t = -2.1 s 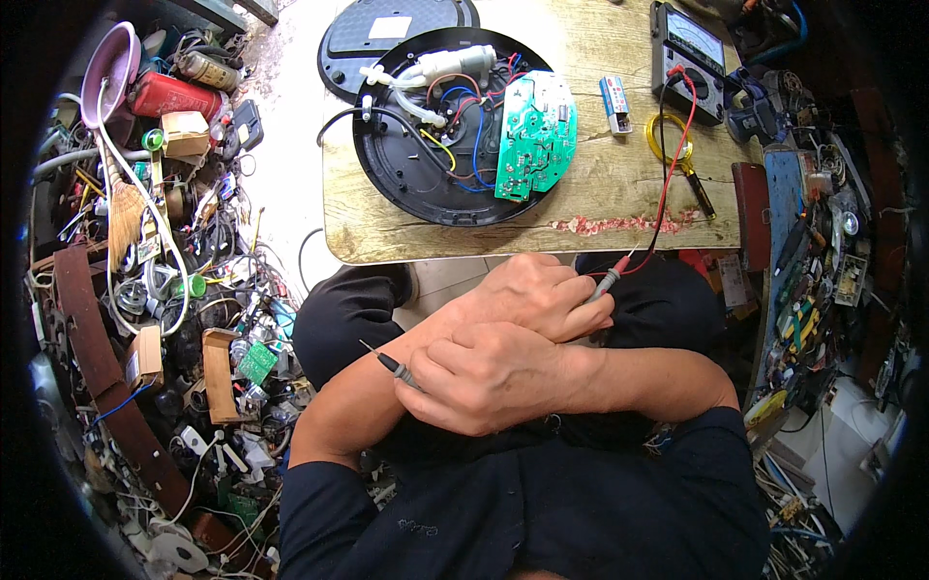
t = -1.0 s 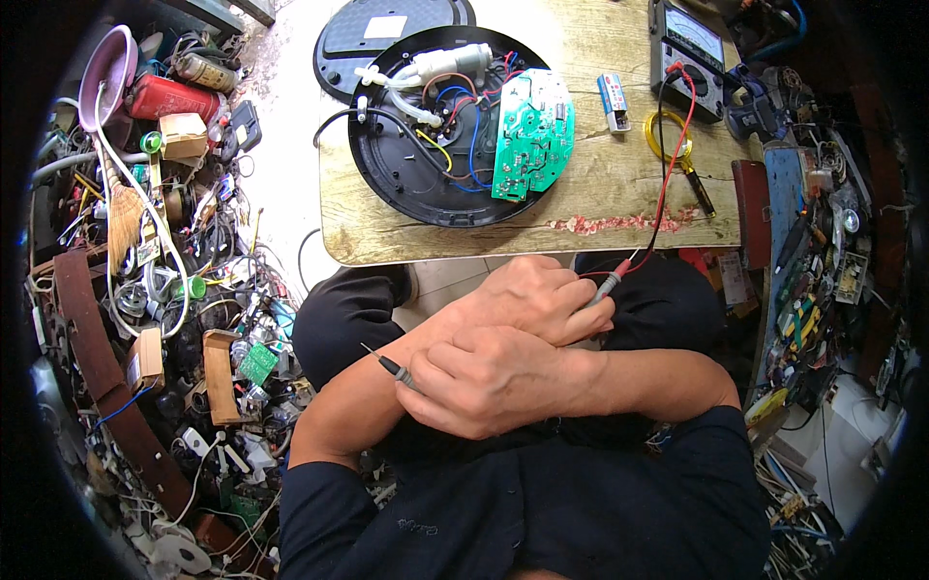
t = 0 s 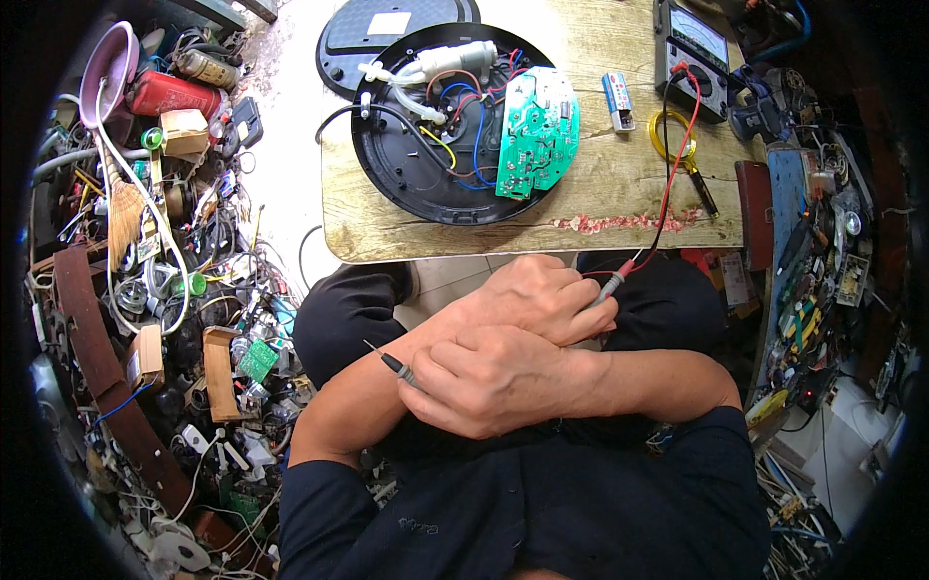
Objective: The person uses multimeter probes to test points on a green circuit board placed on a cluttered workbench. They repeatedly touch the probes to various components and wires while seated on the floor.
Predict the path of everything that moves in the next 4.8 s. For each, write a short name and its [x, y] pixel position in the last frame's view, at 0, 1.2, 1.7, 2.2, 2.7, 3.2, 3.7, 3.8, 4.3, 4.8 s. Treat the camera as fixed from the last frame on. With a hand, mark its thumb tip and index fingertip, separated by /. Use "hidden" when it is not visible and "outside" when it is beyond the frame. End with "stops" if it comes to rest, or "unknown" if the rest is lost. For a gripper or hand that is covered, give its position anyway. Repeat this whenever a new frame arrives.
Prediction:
red multimeter probe: [611, 284] [610, 287] [583, 280] [585, 313] [599, 302] [799, 203] [761, 193] stops
black multimeter probe: [405, 373] [405, 375] [462, 371] [636, 366] [613, 342] [802, 212] [761, 207] stops
beige power strip: hidden hidden hidden [569, 321] [569, 321] [569, 321] [569, 321] [567, 319] [561, 310] [557, 303]
left hand: [589, 325]/[595, 307] [588, 328]/[593, 309] [562, 324]/[594, 295] [574, 313]/[589, 305] [578, 322]/[611, 305] [540, 342]/[548, 318] [485, 357]/[483, 338] [471, 341]/[470, 326] [444, 262]/[437, 252] [429, 276]/[424, 268]
right hand: [439, 399]/[435, 380] [443, 398]/[415, 377] [476, 382]/[433, 379] [641, 341]/[648, 318] [593, 337]/[619, 298] [788, 194]/[805, 183] [611, 319]/[611, 308] [546, 315]/[552, 302] [565, 313]/[560, 319] [580, 298]/[576, 303]

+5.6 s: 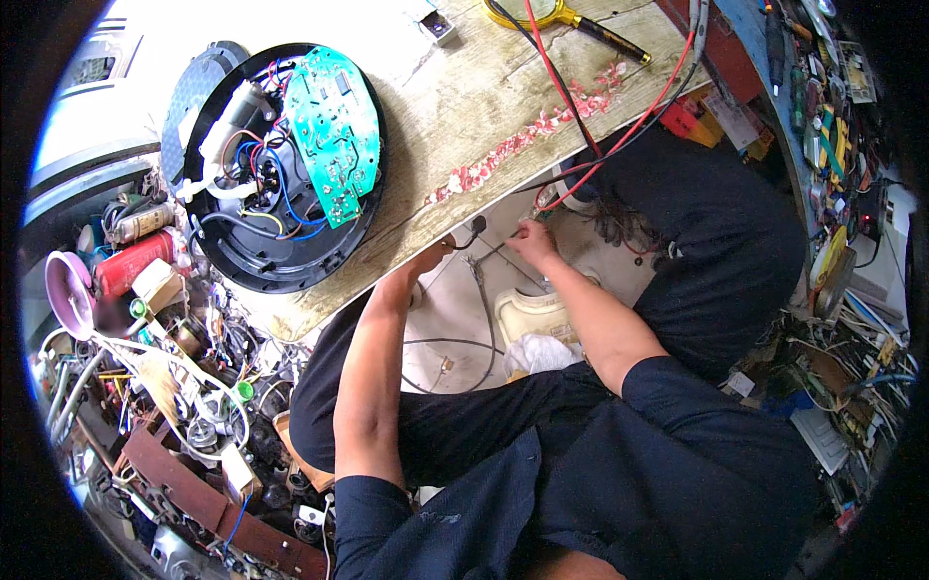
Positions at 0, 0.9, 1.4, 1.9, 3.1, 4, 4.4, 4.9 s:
black power plug with cord: [478, 226] [505, 247] [507, 266] hidden [474, 286] hidden hidden hidden
beige power strip: [540, 216] [540, 216] [540, 216] [540, 216] [540, 216] [540, 216] [540, 216] [552, 234]
left hand: [451, 248]/[452, 245] [458, 309]/[452, 288] [498, 309]/[495, 294] [511, 325]/[500, 306] [459, 292]/[456, 294] [492, 314]/[486, 314] [488, 305]/[483, 305] [493, 312]/[488, 314]
right hand: [509, 241]/[514, 225] [503, 259]/[500, 241] [497, 295]/[499, 279] [497, 290]/[505, 268] [469, 269]/[465, 277] [590, 226]/[590, 226] [579, 259]/[583, 249] [538, 239]/[559, 217]

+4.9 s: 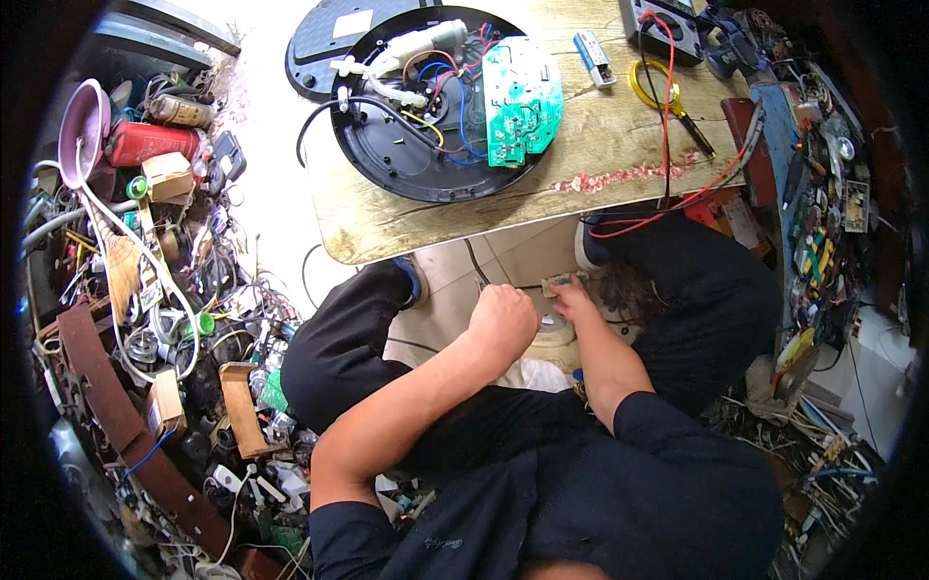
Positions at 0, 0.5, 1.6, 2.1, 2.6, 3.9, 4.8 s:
black power plug with cord: hidden [523, 268] hidden hidden hidden hidden [511, 221]
beige power strip: [563, 283] [557, 234] [547, 246] [508, 224] [512, 223] hidden [518, 213]
left hand: [516, 320]/[509, 321] [506, 288]/[500, 288] [549, 346]/[547, 339] [561, 353]/[555, 334] [566, 361]/[562, 335] [564, 377]/[557, 351] [534, 312]/[527, 304]
right hand: [547, 285]/[568, 274] [529, 263]/[521, 257] [548, 228]/[553, 217] [523, 205]/[527, 190] [513, 192]/[518, 174] [518, 210]/[525, 193] [579, 263]/[585, 254]

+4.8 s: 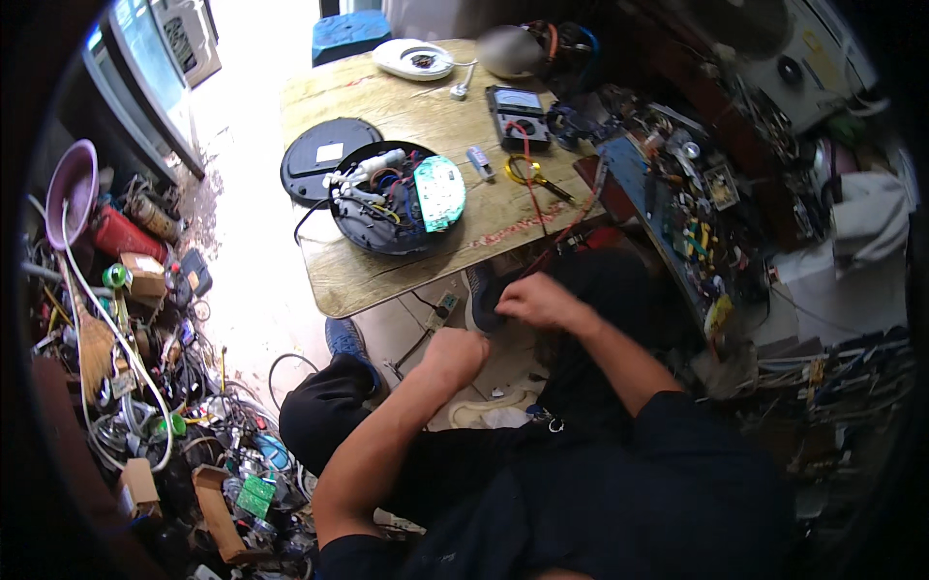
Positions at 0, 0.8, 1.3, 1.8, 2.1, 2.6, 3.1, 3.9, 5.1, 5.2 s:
red multimeter probe: [598, 175] [595, 180] [548, 248] [502, 292] [524, 293] [529, 298] [529, 290] [485, 292] [357, 157] [362, 160]
black multimeter probe: [602, 181] [600, 181] [555, 247] [494, 301] [531, 322] [536, 323] [533, 324] [490, 288] [541, 238] [539, 238]
left hand: [477, 360]/[469, 357] [523, 334]/[518, 322] [523, 288]/[539, 256] [520, 292]/[518, 277] [539, 322]/[540, 300] [550, 336]/[549, 301] [548, 337]/[550, 297] [506, 287]/[494, 256] [360, 155]/[359, 150] [367, 157]/[364, 153]
right hand: [498, 311]/[502, 307] [594, 194]/[590, 190] [562, 300]/[570, 294] [540, 191]/[538, 180] [516, 127]/[531, 135] [506, 133]/[529, 140] [515, 139]/[522, 135] [499, 279]/[489, 247] [536, 251]/[537, 228] [535, 252]/[537, 231]

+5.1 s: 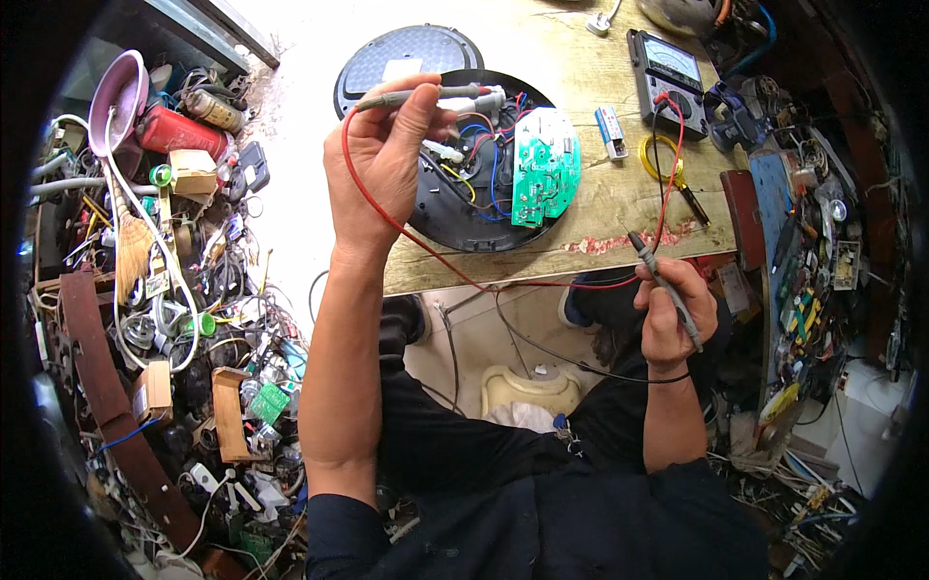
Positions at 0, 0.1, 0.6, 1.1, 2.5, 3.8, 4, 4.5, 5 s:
red multimeter probe: [428, 94] [436, 100] [453, 117] [463, 119] [467, 118] stops
black multimeter probe: [662, 286] [660, 284] [640, 289] [639, 289] [635, 288] [574, 279] [574, 278] [572, 283] [576, 291]
left hand: [432, 93]/[435, 81] [444, 97]/[444, 87] [458, 116]/[452, 105] [476, 119]/[468, 105] stops
right hand: [649, 291]/[662, 263] [647, 292]/[660, 266] [622, 296]/[638, 273] [624, 296]/[639, 273] [619, 296]/[637, 276] [562, 286]/[572, 269] [560, 285]/[570, 268] [557, 287]/[568, 268] [564, 298]/[574, 281]

